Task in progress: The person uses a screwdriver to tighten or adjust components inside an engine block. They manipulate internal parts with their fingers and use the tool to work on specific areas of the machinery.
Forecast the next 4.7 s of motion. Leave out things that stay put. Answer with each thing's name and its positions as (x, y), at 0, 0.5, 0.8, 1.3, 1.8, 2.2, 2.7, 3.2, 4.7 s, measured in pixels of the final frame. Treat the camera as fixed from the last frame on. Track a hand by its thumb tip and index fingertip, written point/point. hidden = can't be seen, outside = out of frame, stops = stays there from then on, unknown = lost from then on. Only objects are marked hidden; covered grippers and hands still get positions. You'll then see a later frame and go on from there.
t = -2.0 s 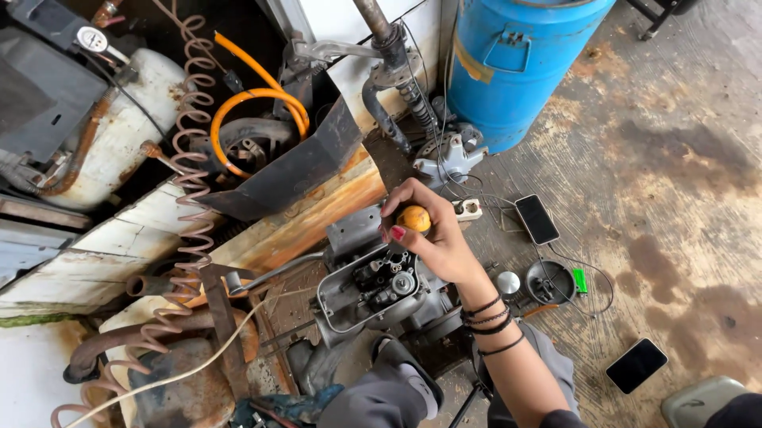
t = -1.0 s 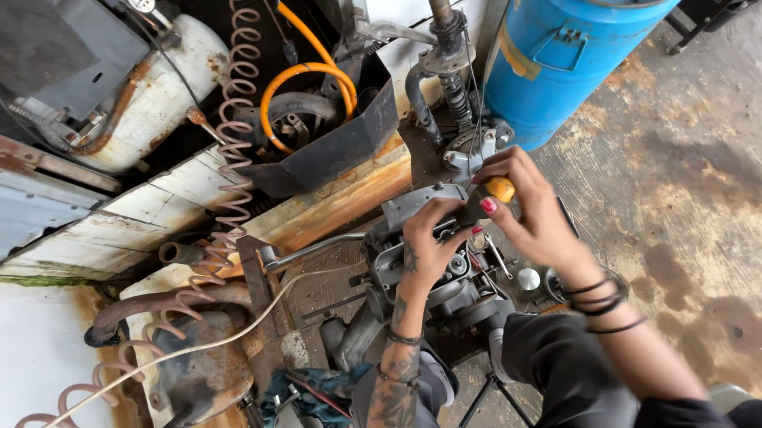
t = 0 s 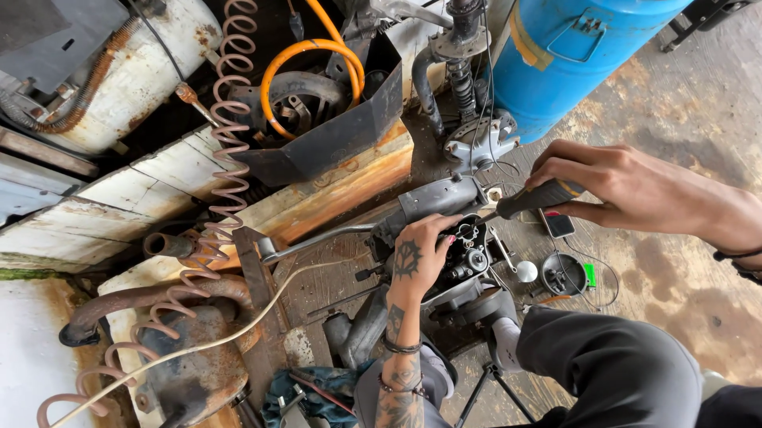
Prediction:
left hand: (452, 236)/(461, 216) (459, 243)/(468, 222) (456, 242)/(467, 223) (454, 240)/(467, 222) (452, 239)/(467, 222) (455, 237)/(467, 221) (465, 236)/(473, 220) (464, 240)/(472, 221) (484, 234)/(477, 218)
right hand: (549, 214)/(531, 187) (563, 216)/(543, 184) (572, 220)/(549, 187) (559, 220)/(542, 191) (524, 202)/(548, 187) (533, 210)/(560, 184) (531, 235)/(541, 198) (538, 225)/(543, 191) (512, 209)/(555, 187)

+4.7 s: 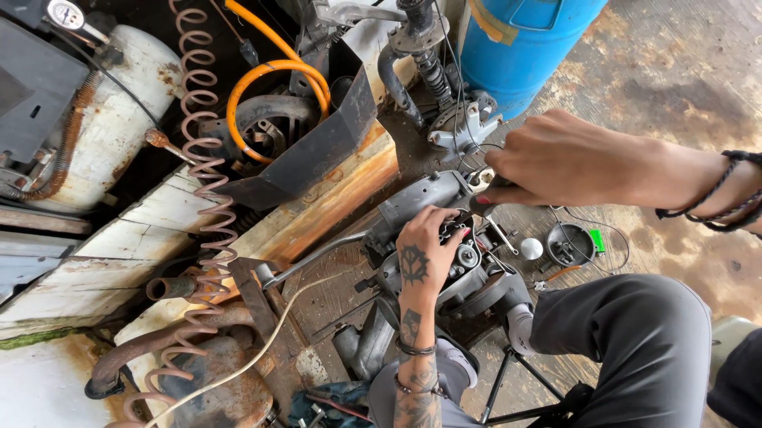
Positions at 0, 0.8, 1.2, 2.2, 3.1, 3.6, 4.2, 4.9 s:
left hand: (467, 229)/(458, 214) (467, 218)/(464, 208) (475, 221)/(468, 209) (479, 216)/(475, 205) (477, 215)/(480, 190) (483, 215)/(486, 189) (490, 218)/(487, 192) (491, 218)/(490, 191)
right hand: (485, 204)/(525, 174) (474, 202)/(514, 170) (476, 201)/(517, 164) (490, 212)/(512, 174) (486, 196)/(504, 170) (498, 204)/(515, 180) (510, 226)/(485, 173) (495, 218)/(494, 191)

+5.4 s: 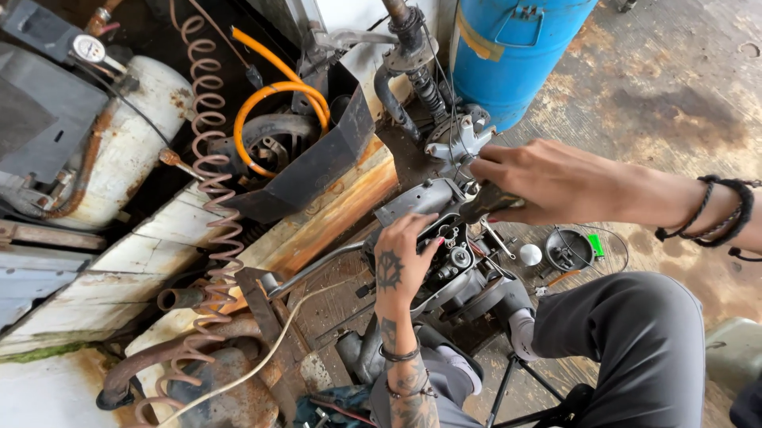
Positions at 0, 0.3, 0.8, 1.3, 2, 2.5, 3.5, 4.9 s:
left hand: (444, 238)/(437, 215) (452, 241)/(444, 225) (463, 229)/(457, 216) (446, 231)/(451, 220) (448, 232)/(446, 205) (448, 233)/(445, 207) (450, 233)/(446, 207) (466, 227)/(457, 204)
right hand: (490, 223)/(495, 188) (484, 204)/(527, 183) (478, 197)/(512, 181) (486, 217)/(492, 184) (493, 221)/(512, 179) (487, 222)/(506, 180) (486, 221)/(500, 177) (455, 190)/(485, 183)

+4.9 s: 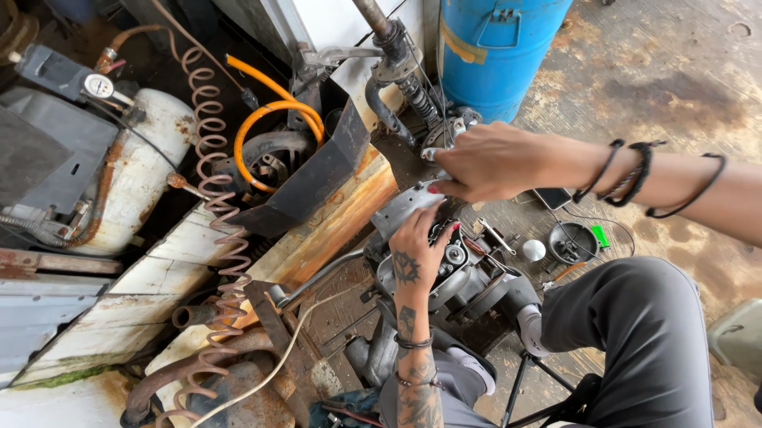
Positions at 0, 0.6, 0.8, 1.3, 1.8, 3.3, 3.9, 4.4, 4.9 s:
screwdriver with black and yellow handle: (454, 203) (460, 198) (461, 199) (455, 208) (450, 200) (443, 181) (442, 188) (442, 189) (435, 192)
left hand: (455, 224)/(443, 203) (451, 218)/(448, 211) (456, 221)/(446, 200) (458, 220)/(455, 204) (452, 218)/(448, 213) (411, 220)/(423, 202) (417, 220)/(429, 206) (416, 223)/(432, 214) (413, 224)/(432, 218)
right hand: (436, 189)/(466, 180) (474, 203)/(472, 173) (461, 205)/(479, 178) (465, 219)/(458, 191) (450, 209)/(456, 183) (463, 163)/(481, 177) (463, 176)/(485, 184) (461, 178)/(484, 179) (443, 174)/(470, 192)

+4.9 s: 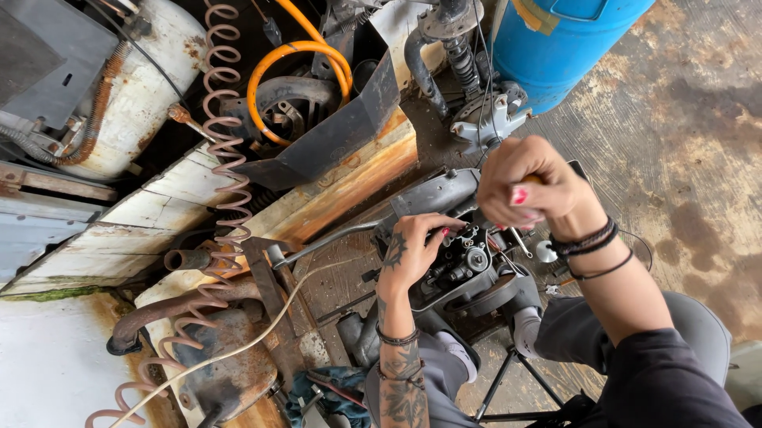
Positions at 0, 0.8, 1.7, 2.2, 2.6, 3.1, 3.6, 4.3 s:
screwdriver with black and yellow handle: (491, 213) (477, 222) (480, 225) (482, 227) (481, 227) (479, 233) (597, 237) (642, 328)
left hand: (442, 225)/(466, 222) (427, 208)/(444, 198) (421, 222)/(414, 187) (417, 220)/(415, 187) (415, 220)/(416, 189) (411, 221)/(416, 192) (459, 239)/(451, 208) (461, 242)/(449, 234)
right hand: (509, 197)/(533, 220) (488, 166)/(508, 220) (487, 151)/(503, 212) (490, 152)/(504, 215) (488, 153)/(499, 218) (481, 160)/(491, 226) (715, 168)/(692, 226) (732, 280)/(719, 321)

